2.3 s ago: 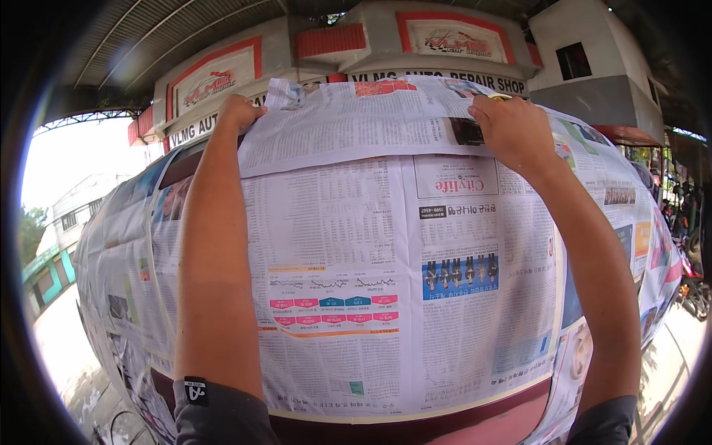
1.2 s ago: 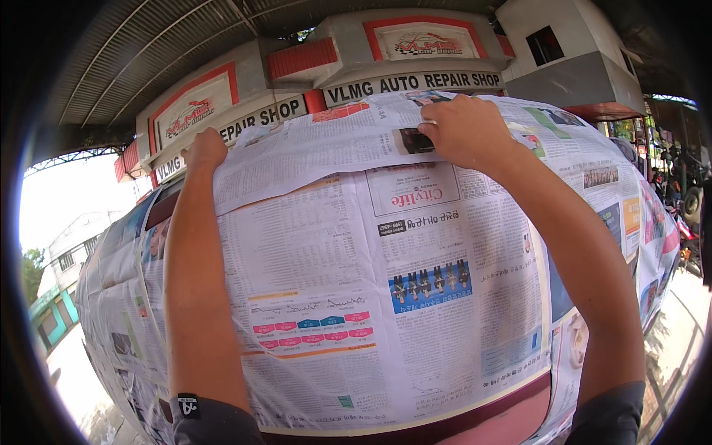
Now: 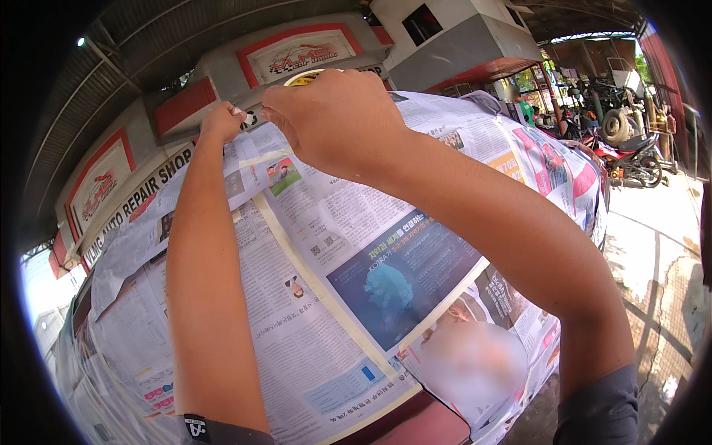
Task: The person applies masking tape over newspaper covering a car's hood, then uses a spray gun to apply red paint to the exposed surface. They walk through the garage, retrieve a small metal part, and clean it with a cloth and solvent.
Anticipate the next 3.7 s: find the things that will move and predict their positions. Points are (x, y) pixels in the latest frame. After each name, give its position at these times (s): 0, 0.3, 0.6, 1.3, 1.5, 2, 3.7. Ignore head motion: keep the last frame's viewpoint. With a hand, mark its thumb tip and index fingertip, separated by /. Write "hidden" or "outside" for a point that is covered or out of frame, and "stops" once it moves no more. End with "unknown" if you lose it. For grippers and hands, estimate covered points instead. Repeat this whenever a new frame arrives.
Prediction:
roll of masking tape: (305, 78) (336, 102) (367, 128) (431, 189) (431, 197) (428, 220) hidden
left hand: (242, 118)/(234, 119) (244, 129)/(237, 127) (238, 132)/(230, 116) (237, 111)/(236, 125) (240, 124)/(234, 129) (241, 134)/(232, 125) (214, 444)/(209, 427)
right hand: (276, 117)/(286, 120) (364, 129)/(365, 132) (382, 169)/(385, 177) (411, 192)/(418, 201) (410, 200)/(417, 206) (405, 231)/(414, 230) unknown

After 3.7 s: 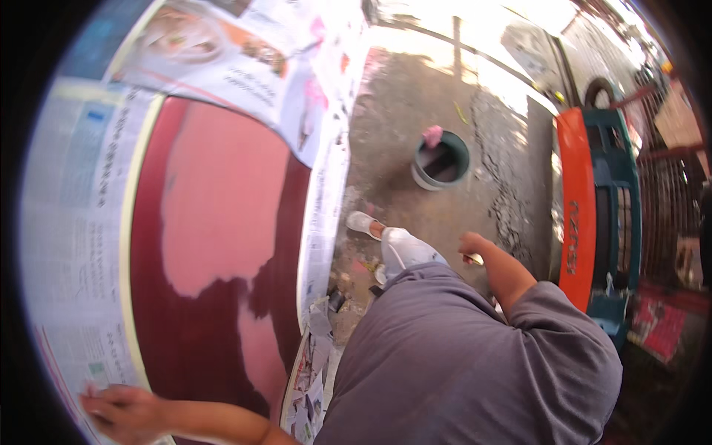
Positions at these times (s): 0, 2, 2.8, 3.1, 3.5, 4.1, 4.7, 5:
metal spray gun with paint cup: hidden (480, 442) (460, 406) (475, 440) outside outside (618, 236) (580, 247)
white cloth rag: hidden (521, 414) (509, 340) (507, 385) outside outside (443, 391) (436, 381)
roll of masking tape: (474, 258) (485, 383) (510, 330) (513, 373) outside outside (447, 390) (445, 387)
thin blue air hose: hidden (345, 396) (345, 396) (421, 433) outside (458, 430) (488, 293) (445, 318)
left hand: (84, 389)/(72, 377) (488, 413)/(487, 410) (511, 337)/(519, 335) (511, 378)/(515, 375) outside (483, 441)/(468, 444) (423, 377)/(421, 368) (414, 376)/(417, 360)
right hand: (461, 253)/(462, 251) (477, 393)/(479, 375) (441, 385)/(439, 386) (456, 405)/(455, 406) (507, 427)/(506, 432) (507, 413)/(492, 417) (612, 230)/(606, 222) (556, 232)/(558, 213)

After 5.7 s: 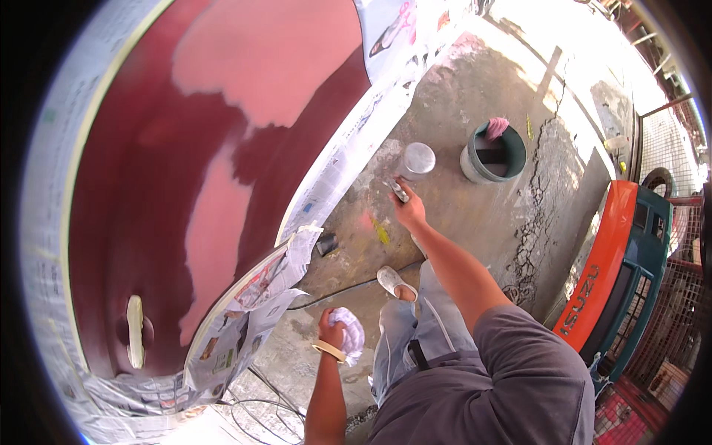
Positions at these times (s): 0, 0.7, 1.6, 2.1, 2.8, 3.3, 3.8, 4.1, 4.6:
metal spray gun with paint cup: (408, 174) (395, 145) (407, 134) (408, 133) (409, 142) (395, 152) (379, 171) (371, 179) (375, 178)
white cloth rag: (348, 333) (403, 231) (410, 239) (415, 232) (417, 222) (407, 253) (399, 240) (396, 269) (398, 315)
roll of masking tape: (328, 350) (383, 246) (383, 250) (391, 246) (395, 233) (383, 266) (376, 245) (371, 275) (370, 318)
thin blue air hose: (339, 291) (346, 241) (353, 226) (353, 227) (357, 226) (353, 228) (344, 233) (344, 241) (341, 250)
left hand: (341, 324)/(337, 309) (400, 215)/(398, 213) (395, 217)/(401, 225) (404, 217)/(404, 215) (406, 203)/(411, 202) (390, 234)/(392, 235) (387, 215)/(393, 212) (380, 243)/(398, 247) (386, 288)/(407, 297)
right hand: (392, 195)/(397, 180) (379, 172)/(383, 161) (390, 157)/(394, 152) (390, 155)/(395, 149) (392, 162)/(395, 157) (379, 173)/(383, 166) (365, 191)/(369, 180) (359, 201)/(363, 191) (362, 201)/(368, 189)

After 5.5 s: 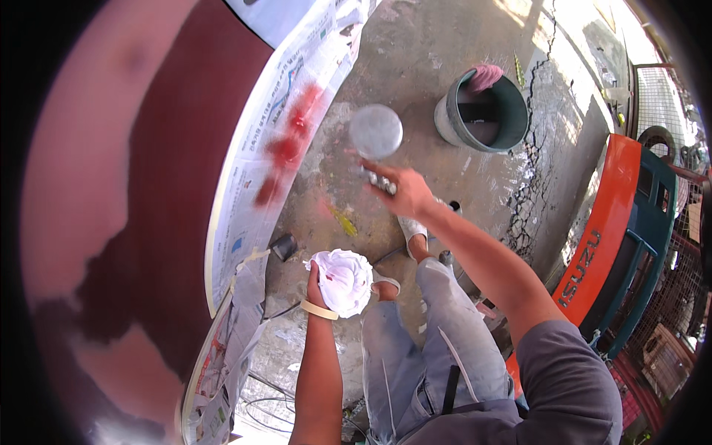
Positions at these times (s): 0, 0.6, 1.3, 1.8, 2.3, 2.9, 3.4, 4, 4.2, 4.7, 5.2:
metal spray gun with paint cup: (376, 152) (488, 254) (527, 316) (527, 326) (601, 301) (650, 220) (670, 159) hidden hidden hidden hidden
white cloth rag: (343, 281) (423, 262) (453, 312) (412, 347) (659, 306) (685, 203) (558, 181) (498, 317) (582, 356) (570, 306) (339, 323)
roll of masking tape: (318, 309) (385, 277) (412, 321) (375, 379) (611, 375) (683, 206) (532, 209) (433, 365) (467, 418) (430, 387) (321, 350)
thin blue air hose: (284, 310) (305, 385) (323, 423) (329, 441) hidden hidden hidden outside outside outside outside
left hand: (312, 258)/(338, 253) (437, 234)/(414, 244) (471, 289)/(440, 286) (406, 353)/(391, 312) (628, 347)/(671, 286) (687, 212)/(686, 185) (580, 160)/(542, 164) (519, 290)/(514, 261) (620, 337)/(626, 300) (622, 273)/(611, 223) (328, 296)/(317, 297)
right hand: (368, 189)/(365, 167) (461, 304)/(458, 270) (488, 362)/(491, 328) (491, 369)/(498, 336) (572, 346)/(583, 318) (648, 238)/(647, 214) (663, 180)/(656, 161) unknown

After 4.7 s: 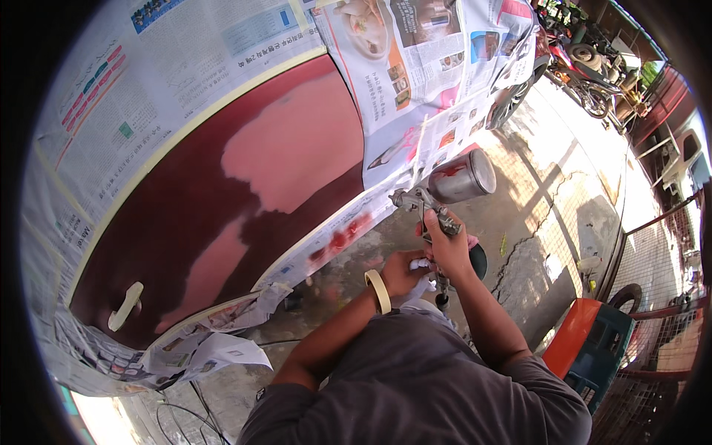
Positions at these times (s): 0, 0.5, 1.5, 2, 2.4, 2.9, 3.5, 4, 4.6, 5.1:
metal spray gun with paint cup: (443, 195) (469, 169) (430, 232) (440, 231) (431, 210) (462, 194) (380, 218) (430, 168) (399, 178) (405, 145)
white cloth rag: (419, 278) (327, 328) (394, 310) (401, 315) (342, 314) (315, 370) (310, 361) (306, 367) (306, 371) (308, 374)
roll of masking tape: (378, 291) (308, 338) (351, 320) (357, 315) (314, 321) (295, 369) (289, 359) (285, 364) (285, 369) (288, 372)
thin blue air hose: (280, 342) (295, 323) (270, 338) (276, 341) (287, 334) (307, 328) (303, 330) (291, 331) stops
left hand: (434, 270)/(433, 260) (331, 309)/(323, 310) (406, 300)/(409, 293) (414, 301)/(421, 295) (348, 292)/(349, 289) (316, 347)/(311, 349) (311, 337)/(306, 340) (305, 344)/(299, 347) (306, 349)/(301, 352) (308, 352)/(303, 355)
right hand: (427, 211)/(422, 218) (447, 182)/(446, 177) (408, 244)/(402, 243) (413, 251)/(411, 240) (411, 229)/(408, 219) (433, 204)/(441, 192) (361, 249)/(360, 233) (407, 190)/(409, 180) (374, 204)/(377, 192) (381, 171)/(380, 174)

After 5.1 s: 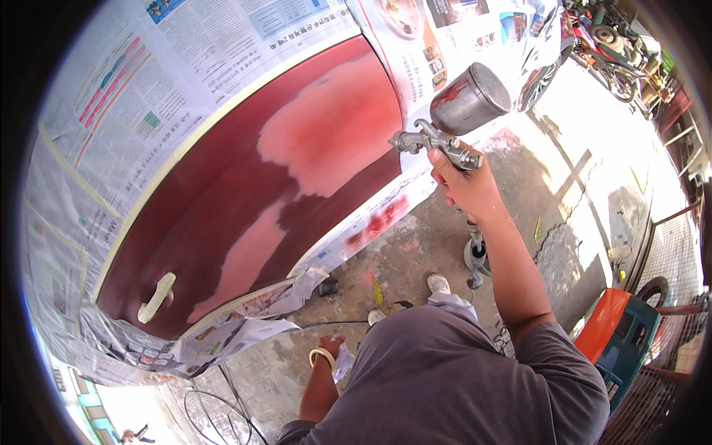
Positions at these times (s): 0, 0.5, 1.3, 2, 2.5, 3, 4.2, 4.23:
metal spray gun with paint cup: (452, 125) (486, 98) (486, 185) (536, 219) (560, 211) (556, 197) (420, 197) (425, 194)
white cloth rag: (343, 360) (345, 360) (391, 288) (452, 324) (485, 323) (465, 315) (351, 320) (352, 320)
roll of masking tape: (323, 358) (324, 359) (349, 318) (371, 339) (387, 322) (370, 316) (328, 340) (328, 341)
thin blue air hose: (334, 323) (333, 326) (290, 330) (298, 321) (303, 317) (299, 318) (291, 325) (292, 324)
left hand: (344, 338)/(338, 341) (345, 338)/(339, 344) (353, 254)/(379, 252) (470, 312)/(478, 277) (493, 307)/(513, 264) (473, 289)/(493, 257) (339, 292)/(340, 299) (339, 292)/(340, 299)
right hand: (429, 151)/(426, 154) (453, 116)/(454, 109) (535, 241)/(490, 210) (577, 297)/(523, 260) (604, 284)/(545, 246) (593, 259)/(534, 238) (402, 222)/(403, 210) (406, 216)/(406, 206)

